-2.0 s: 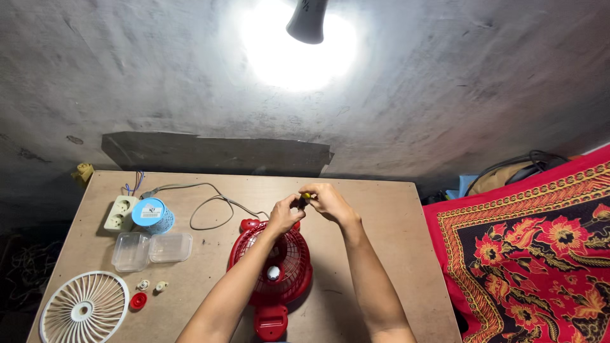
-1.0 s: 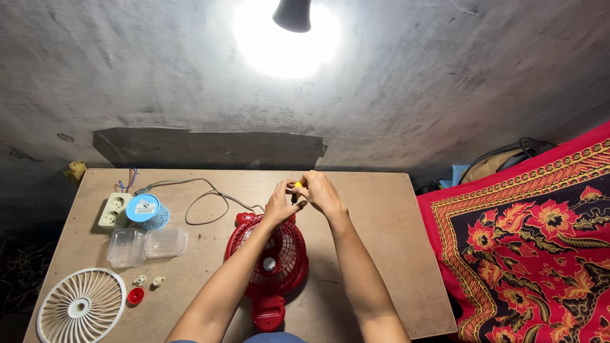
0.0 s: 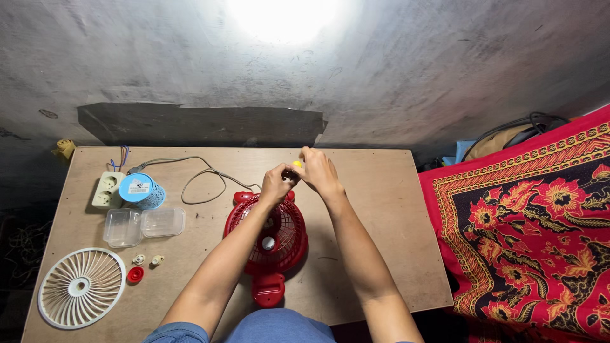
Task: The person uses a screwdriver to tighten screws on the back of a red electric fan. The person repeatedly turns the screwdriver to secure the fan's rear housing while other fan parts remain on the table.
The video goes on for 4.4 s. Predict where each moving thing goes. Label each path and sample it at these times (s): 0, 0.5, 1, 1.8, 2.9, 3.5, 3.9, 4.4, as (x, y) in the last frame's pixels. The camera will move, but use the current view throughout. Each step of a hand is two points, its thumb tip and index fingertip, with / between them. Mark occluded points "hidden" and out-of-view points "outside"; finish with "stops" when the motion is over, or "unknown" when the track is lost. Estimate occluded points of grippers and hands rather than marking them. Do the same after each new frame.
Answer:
right hand: (292, 166)/(303, 157) (292, 168)/(303, 163) (295, 171)/(292, 162) (298, 169)/(293, 159) (291, 163)/(303, 161) (287, 164)/(304, 163) (293, 169)/(287, 156) (285, 162)/(298, 156)

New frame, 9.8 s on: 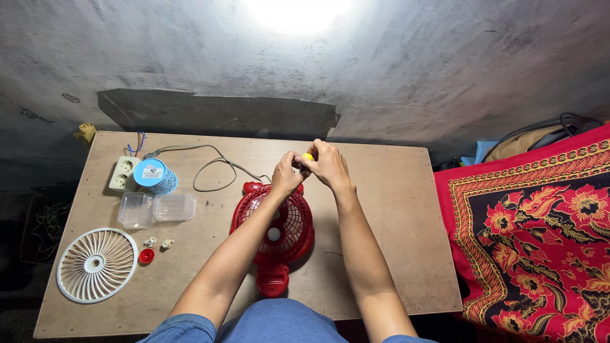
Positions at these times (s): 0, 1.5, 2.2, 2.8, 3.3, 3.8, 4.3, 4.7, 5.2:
right hand: (298, 158)/(314, 154) (306, 160)/(303, 143) (304, 159)/(301, 144) (302, 158)/(303, 142) (303, 158)/(314, 154) (299, 160)/(315, 155) (305, 160)/(304, 146) stops

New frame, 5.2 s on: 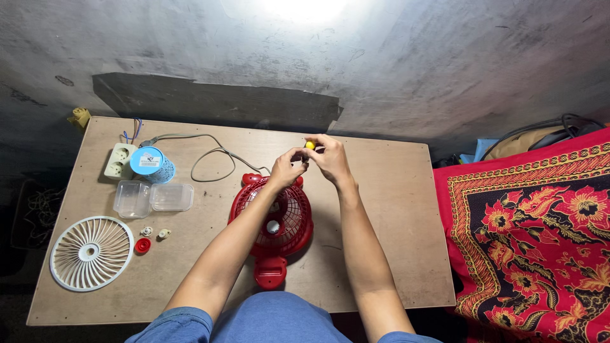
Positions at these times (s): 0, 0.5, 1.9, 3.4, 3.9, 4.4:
yellow and black screwdriver: (307, 151) (302, 127) (265, 150) (260, 156) stops
left hand: (308, 163)/(305, 150) (288, 146)/(291, 138) (264, 167)/(264, 161) (263, 165)/(258, 155) (263, 168)/(262, 150) (263, 164)/(263, 152)
right hand: (303, 148)/(306, 136) (303, 123)/(317, 97) (259, 154)/(259, 130) (246, 152)/(268, 151) (258, 155)/(255, 144) (248, 147)/(268, 141)

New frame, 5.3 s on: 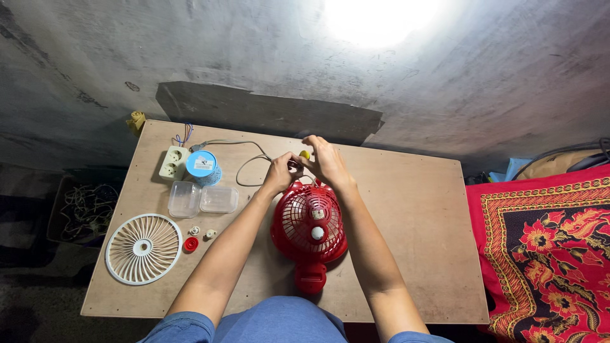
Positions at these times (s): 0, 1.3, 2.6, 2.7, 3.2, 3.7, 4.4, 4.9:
right hand: (297, 157)/(306, 143) (294, 158)/(314, 156) (298, 161)/(311, 153) (297, 161)/(315, 154) (301, 162)/(308, 155) (301, 158)/(314, 148) (300, 157)/(309, 151) (302, 160)/(298, 152)

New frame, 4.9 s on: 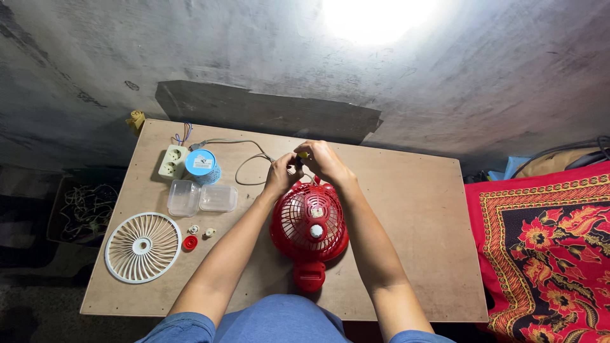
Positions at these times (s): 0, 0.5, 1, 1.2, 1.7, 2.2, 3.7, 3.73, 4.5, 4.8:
right hand: (300, 159)/(296, 150) (295, 158)/(305, 144) (298, 157)/(309, 151) (296, 156)/(312, 152) (305, 158)/(301, 149) (295, 155)/(314, 150) (298, 160)/(309, 151) (297, 160)/(308, 149) (297, 157)/(302, 140) (301, 158)/(299, 150)

